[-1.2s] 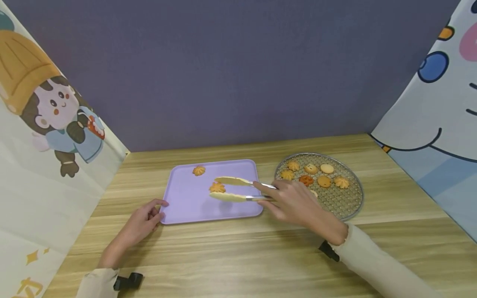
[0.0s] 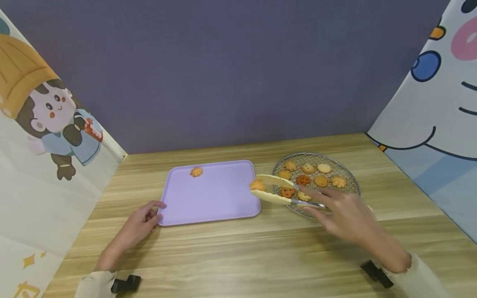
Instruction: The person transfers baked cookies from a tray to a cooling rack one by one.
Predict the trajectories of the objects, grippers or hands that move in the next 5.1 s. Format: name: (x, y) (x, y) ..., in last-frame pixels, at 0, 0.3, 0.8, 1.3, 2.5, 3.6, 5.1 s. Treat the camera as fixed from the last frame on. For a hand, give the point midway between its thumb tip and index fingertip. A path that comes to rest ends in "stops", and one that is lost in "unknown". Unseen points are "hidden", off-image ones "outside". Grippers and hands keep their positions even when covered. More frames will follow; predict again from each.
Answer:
metal tongs with yellow tips: (292, 194) (308, 194) (337, 198) (353, 205) (354, 208) (301, 201) (227, 181)
golden swirl cookie: (258, 186) (273, 184) (301, 184) (319, 192) (326, 199) stops
right hand: (303, 200) (321, 200) (348, 206) (366, 212) (367, 216) (308, 203) (233, 186)

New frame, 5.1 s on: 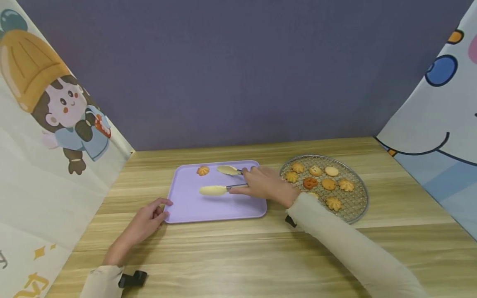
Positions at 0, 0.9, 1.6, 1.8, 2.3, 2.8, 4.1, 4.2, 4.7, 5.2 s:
metal tongs with yellow tips: (234, 180) (219, 180) (217, 178) (219, 178) (223, 178) (229, 176) (247, 180) (251, 181) (279, 180) (314, 169)
golden swirl cookie: (203, 171) (198, 175) (196, 176) (195, 179) (198, 180) (203, 177) (217, 181) (220, 181) (246, 176) (282, 162)
right hand: (240, 186) (224, 185) (224, 185) (226, 184) (228, 179) (233, 177) (254, 183) (257, 183) (287, 184) (322, 174)

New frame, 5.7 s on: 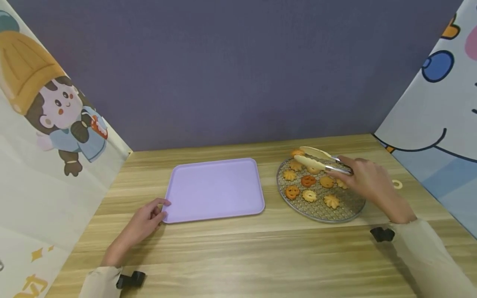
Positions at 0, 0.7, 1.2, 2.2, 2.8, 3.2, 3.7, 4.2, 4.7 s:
metal tongs with yellow tips: (329, 163) (340, 165) (342, 166) (321, 167) (310, 208) (305, 226) (304, 234) stops
golden swirl cookie: (297, 155) (313, 156) (315, 157) hidden (317, 160) stops
right hand: (336, 166) (349, 168) (351, 169) (331, 172) (317, 209) (313, 227) (312, 237) stops

